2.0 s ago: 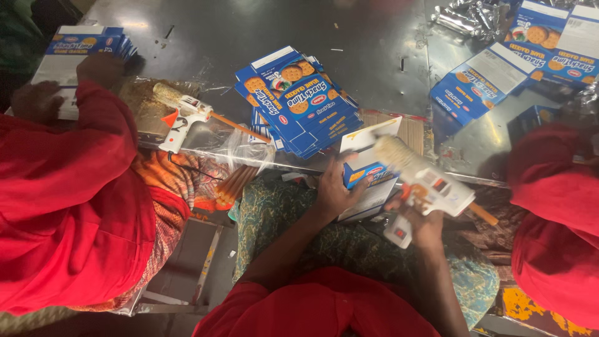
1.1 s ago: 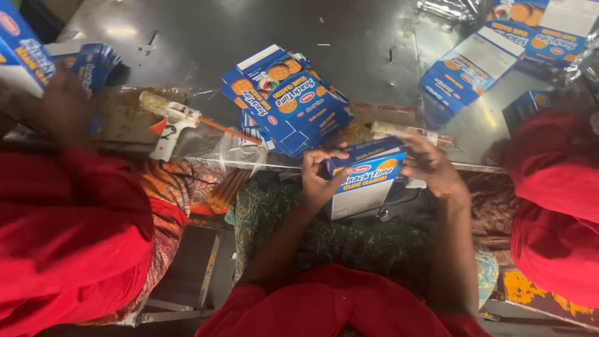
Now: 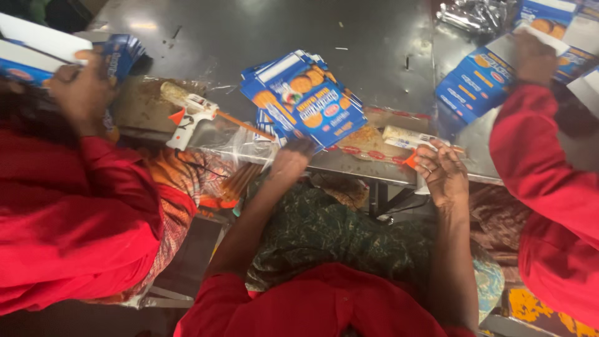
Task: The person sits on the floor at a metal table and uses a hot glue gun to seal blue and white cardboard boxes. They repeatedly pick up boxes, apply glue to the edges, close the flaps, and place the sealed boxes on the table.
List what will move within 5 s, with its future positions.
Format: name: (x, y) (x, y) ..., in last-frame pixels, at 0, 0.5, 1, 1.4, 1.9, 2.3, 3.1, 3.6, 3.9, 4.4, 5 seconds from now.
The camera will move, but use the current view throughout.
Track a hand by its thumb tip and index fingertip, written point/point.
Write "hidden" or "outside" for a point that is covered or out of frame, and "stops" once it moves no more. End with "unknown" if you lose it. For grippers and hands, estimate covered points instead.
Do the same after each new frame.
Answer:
white hot glue gun: (417, 144) (417, 144) (417, 144) (417, 144) (417, 144) (426, 157) (428, 180) (421, 175) (416, 176) (422, 160) (404, 152)
blue and white cracker box: (307, 101) (388, 137) (385, 149) (360, 166) (377, 183) (364, 172) (366, 172) (366, 173) (364, 172) (367, 180) (382, 186)
left hand: (305, 153)/(312, 142) (327, 150)/(325, 144) (363, 177)/(367, 163) (338, 138)/(307, 113) (369, 169)/(366, 152) (361, 168)/(349, 145) (368, 173)/(352, 151) (369, 179)/(352, 154) (368, 177)/(350, 154) (357, 174)/(344, 162) (353, 173)/(374, 156)
right hand: (445, 148)/(436, 141) (386, 170)/(425, 135) (389, 167)/(419, 142) (380, 190)/(384, 168) (425, 168)/(426, 162) (428, 188)/(436, 177) (412, 204)/(413, 186) (402, 198)/(411, 181) (407, 198)/(413, 181) (427, 173)/(437, 163) (411, 171)/(416, 154)

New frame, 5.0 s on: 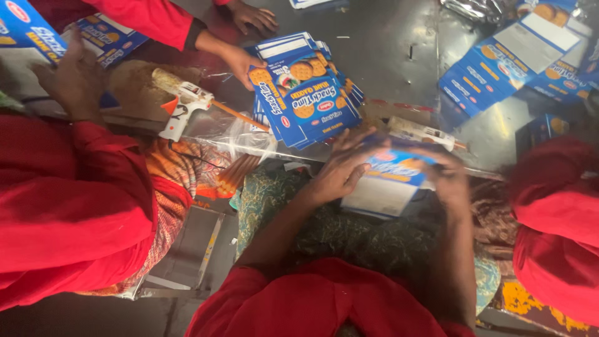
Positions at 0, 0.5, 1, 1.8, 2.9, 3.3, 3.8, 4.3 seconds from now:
blue and white cracker box: hidden hidden (287, 84) (359, 98) (398, 129) (399, 129) (381, 176) (386, 168)
left hand: (359, 164)/(382, 147) (348, 165)/(358, 158) (314, 122)/(299, 97) (303, 120)/(315, 106) (347, 151)/(319, 115) (369, 164)/(360, 148) (367, 157)/(366, 146) (380, 171)/(370, 146)
right hand: (416, 162)/(421, 145) (492, 150)/(482, 140) (471, 151)/(463, 147) (392, 159)/(436, 126) (445, 159)/(443, 148) (389, 170)/(405, 150) (411, 169)/(412, 159) (427, 168)/(436, 153)

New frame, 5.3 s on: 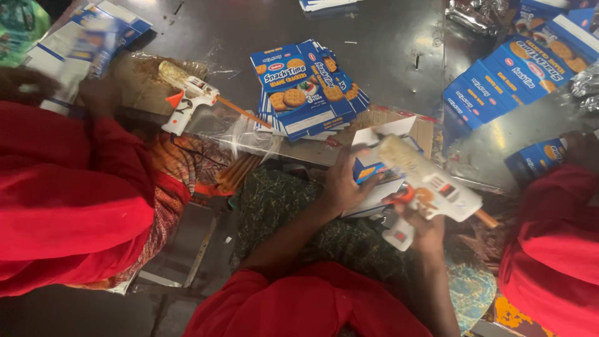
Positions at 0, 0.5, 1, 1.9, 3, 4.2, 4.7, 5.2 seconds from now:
white hot glue gun: (431, 185) (442, 186) (448, 165) (427, 157) (427, 157) (427, 157) (430, 157) (452, 184)
blue and white cracker box: (376, 170) (378, 171) (386, 175) (509, 110) hidden hidden hidden hidden
blue and white cracker box: (298, 89) (298, 89) (298, 89) (299, 94) (410, 149) (393, 193) (374, 170) (373, 171)
left hand: (382, 177)/(366, 150) (382, 181)/(367, 153) (379, 176)/(369, 154) (336, 128)/(321, 98) (331, 179)/(364, 169) (387, 193)/(384, 167) (370, 167)/(355, 145) (373, 170)/(355, 147)
right hand: (400, 211)/(406, 188) (406, 206)/(415, 187) (429, 162)/(432, 163) (530, 174)/(531, 166) (418, 175)/(433, 152) (427, 183)/(437, 174) (426, 162)/(421, 154) (419, 205)/(422, 187)

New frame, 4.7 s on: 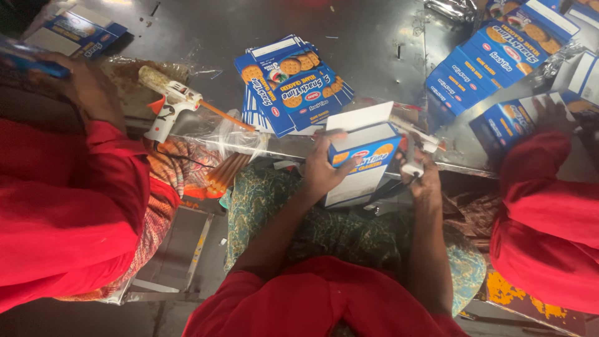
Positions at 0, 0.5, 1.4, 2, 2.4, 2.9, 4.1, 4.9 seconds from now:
white hot glue gun: (416, 143) (434, 168) (423, 167) (400, 136) stops
blue and white cracker box: (361, 159) (360, 160) (363, 156) (362, 162) (370, 176) hidden hidden hidden
blue and white cracker box: (295, 84) (295, 84) (295, 84) (295, 84) (295, 84) (293, 87) hidden (358, 153)
left hand: (358, 157)/(342, 135) (361, 159)/(342, 138) (368, 166)/(349, 144) (353, 156)/(336, 143) (360, 151)/(372, 130) (328, 119)/(330, 112) (344, 160)/(357, 144) (335, 131)/(318, 112)
right hand: (415, 149)/(410, 141) (409, 192)/(411, 174) (408, 195)/(415, 173) (411, 159)/(423, 132) (404, 162)/(403, 151) (484, 146)/(478, 139) (407, 163)/(404, 163) (371, 198)/(372, 184)

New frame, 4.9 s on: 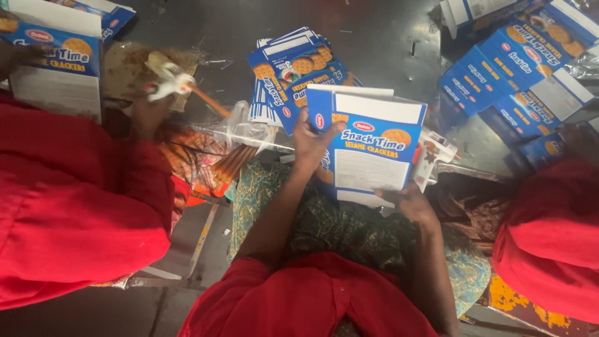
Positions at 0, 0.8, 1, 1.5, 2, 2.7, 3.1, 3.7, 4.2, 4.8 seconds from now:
white hot glue gun: (434, 150) (434, 150) (434, 150) (441, 140) (418, 179) (450, 164) (435, 149) (421, 149) stops
blue and white cracker box: (370, 148) (386, 176) (370, 152) (372, 159) (373, 158) (374, 156) (382, 163) (368, 178) hidden hidden
blue and white cracker box: (298, 73) (298, 73) (298, 73) (298, 73) (298, 73) (298, 73) (298, 73) (298, 73) (305, 80) (354, 134)
left hand: (346, 125)/(329, 105) (380, 176)/(373, 150) (367, 151)/(354, 130) (371, 158)/(355, 132) (380, 164)/(363, 140) (378, 162)/(361, 137) (373, 160)/(360, 143) (355, 159)/(379, 142) (306, 124)/(307, 107) (316, 124)/(305, 101)
right hand: (378, 194)/(379, 180) (428, 167)/(437, 153) (424, 175)/(450, 166) (435, 169)/(431, 140) (387, 199)/(394, 179) (420, 183)/(429, 165) (417, 149)/(426, 163) (386, 169)/(381, 157) (496, 145)/(478, 138) (398, 145)/(407, 129)

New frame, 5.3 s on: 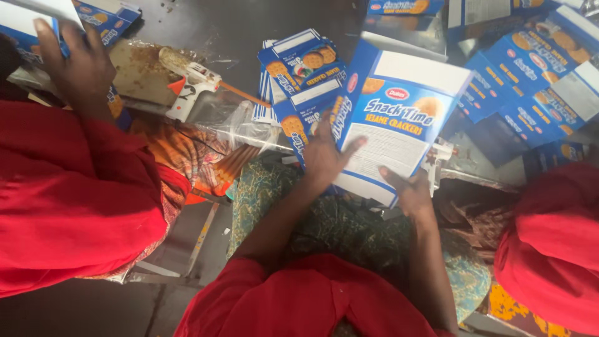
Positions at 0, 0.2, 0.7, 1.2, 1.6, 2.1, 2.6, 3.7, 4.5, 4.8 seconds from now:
white hot glue gun: (439, 155) (439, 155) (439, 155) (433, 150) (449, 139) (424, 175) (437, 175) (441, 141) stops
blue and white cracker box: (393, 126) (366, 150) (388, 178) (376, 164) (381, 162) (378, 158) (379, 159) (386, 177) hidden hidden
blue and white cracker box: (309, 120) (309, 120) (309, 120) (309, 120) (309, 120) (309, 120) (309, 120) (309, 120) (336, 129) (363, 100)
left hand: (358, 145)/(327, 116) (343, 117)/(313, 94) (372, 159)/(368, 137) (373, 161)/(357, 139) (375, 165)/(361, 138) (377, 168)/(364, 142) (379, 171)/(366, 145) (371, 167)/(374, 160) (315, 149)/(280, 132) (318, 143)/(313, 129)
right hand: (381, 169)/(386, 153) (376, 192)/(382, 166) (420, 170)/(427, 156) (420, 172)/(425, 167) (437, 165)/(432, 144) (388, 208)/(395, 187) (402, 200)/(410, 182) (399, 173)/(398, 159) (418, 146)/(415, 138) (437, 139)/(427, 129)

